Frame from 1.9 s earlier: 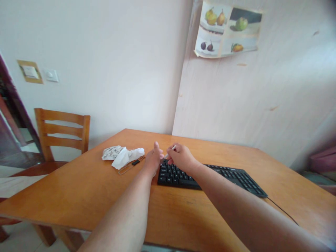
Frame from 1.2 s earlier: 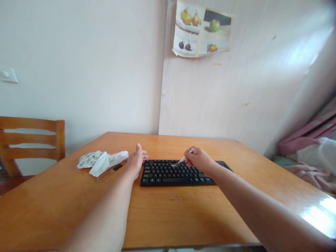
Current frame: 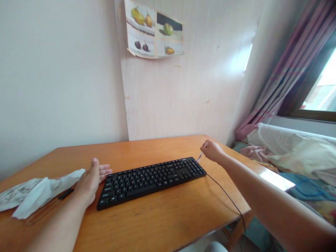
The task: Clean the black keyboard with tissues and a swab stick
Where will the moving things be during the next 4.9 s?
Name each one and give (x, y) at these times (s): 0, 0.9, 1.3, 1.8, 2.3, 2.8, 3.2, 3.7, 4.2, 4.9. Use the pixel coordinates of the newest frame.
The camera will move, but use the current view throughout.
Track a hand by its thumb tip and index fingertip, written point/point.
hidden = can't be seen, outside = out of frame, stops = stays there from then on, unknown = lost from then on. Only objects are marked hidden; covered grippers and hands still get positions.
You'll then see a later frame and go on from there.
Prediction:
small white brush with pink tip: (202, 153) (166, 159) (146, 164) (125, 168) (109, 171) (125, 166) (118, 176) (150, 168) (170, 162) (176, 152)
left hand: (96, 159)/(110, 168) (96, 159)/(112, 167) (98, 160)/(114, 168) (101, 160)/(117, 167) unknown
right hand: (202, 150)/(203, 152) (164, 155)/(166, 160) (142, 159)/(147, 164) (119, 164)/(127, 170) (104, 168)/(110, 172) (123, 160)/(127, 166) (117, 169)/(120, 174) (151, 161)/(153, 165) (171, 155)/(172, 161) (177, 149)/(175, 152)

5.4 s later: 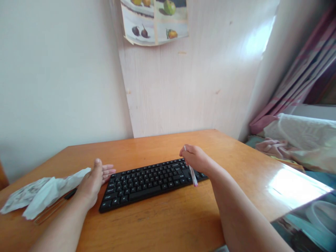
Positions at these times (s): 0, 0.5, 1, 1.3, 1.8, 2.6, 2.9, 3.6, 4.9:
small white brush with pink tip: (191, 167) (187, 155) (188, 149) (195, 164) (199, 163) (187, 157) (168, 161) (111, 185) (188, 162)
right hand: (183, 153)/(182, 158) (186, 148)/(184, 152) (187, 147)/(184, 148) (189, 147)/(187, 152) (193, 146)/(192, 152) (184, 145)/(186, 152) (167, 154)/(170, 158) (107, 182)/(117, 181) (187, 157)/(188, 159)

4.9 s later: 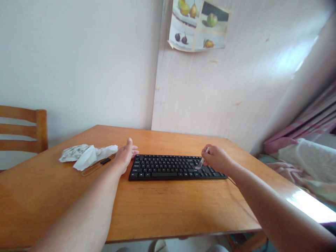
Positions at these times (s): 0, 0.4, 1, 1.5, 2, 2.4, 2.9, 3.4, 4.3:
small white brush with pink tip: (203, 158) (176, 156) (149, 165) (177, 164) (205, 163) (212, 155) (156, 164) (155, 166) (201, 171)
right hand: (203, 154)/(203, 156) (176, 149)/(178, 152) (148, 159)/(152, 162) (177, 158)/(180, 161) (202, 158)/(206, 160) (213, 150)/(214, 154) (157, 156)/(160, 161) (155, 159)/(158, 164) (204, 165)/(204, 170)

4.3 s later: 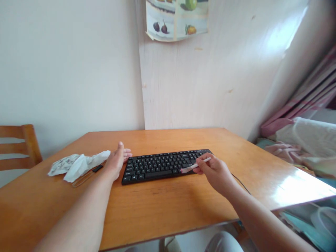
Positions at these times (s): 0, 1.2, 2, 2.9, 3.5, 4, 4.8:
small white brush with pink tip: (195, 165) (233, 156) (221, 149) (211, 155) (207, 144) (210, 152) (219, 152)
right hand: (197, 159)/(198, 164) (232, 151)/(232, 156) (221, 145)/(221, 149) (210, 150)/(207, 151) (206, 144)/(205, 145) (208, 144)/(207, 146) (215, 146)/(215, 148)

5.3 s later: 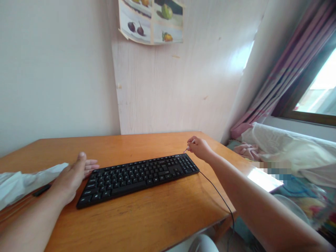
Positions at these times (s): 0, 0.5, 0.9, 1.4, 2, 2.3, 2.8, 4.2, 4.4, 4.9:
small white brush with pink tip: (190, 146) (191, 150) (168, 158) (170, 153) (140, 159) (120, 163) (101, 167) (140, 156) (157, 154) (149, 153)
right hand: (189, 145)/(188, 146) (190, 147)/(189, 149) (166, 154)/(167, 157) (168, 149)/(168, 151) (139, 156)/(138, 158) (118, 159)/(118, 162) (101, 163)/(101, 165) (139, 152)/(140, 152) (156, 149)/(156, 151) (150, 148)/(149, 148)

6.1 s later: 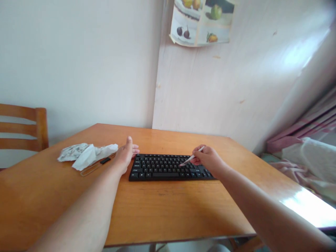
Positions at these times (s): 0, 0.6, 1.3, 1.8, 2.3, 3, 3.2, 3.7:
small white brush with pink tip: (192, 157) (175, 153) (161, 159) (193, 158) (198, 153) (173, 150) (175, 152) (188, 145)
left hand: (130, 137)/(139, 148) (130, 137)/(139, 149) (130, 137)/(140, 148) (130, 137)/(139, 148) (136, 138)/(140, 146) (166, 154)/(163, 164) (166, 155)/(163, 166) (161, 153)/(159, 162)
right hand: (192, 153)/(193, 153) (176, 148)/(178, 149) (161, 155)/(162, 157) (191, 156)/(193, 157) (197, 147)/(200, 149) (176, 145)/(175, 149) (176, 147)/(172, 153) (191, 139)/(189, 145)

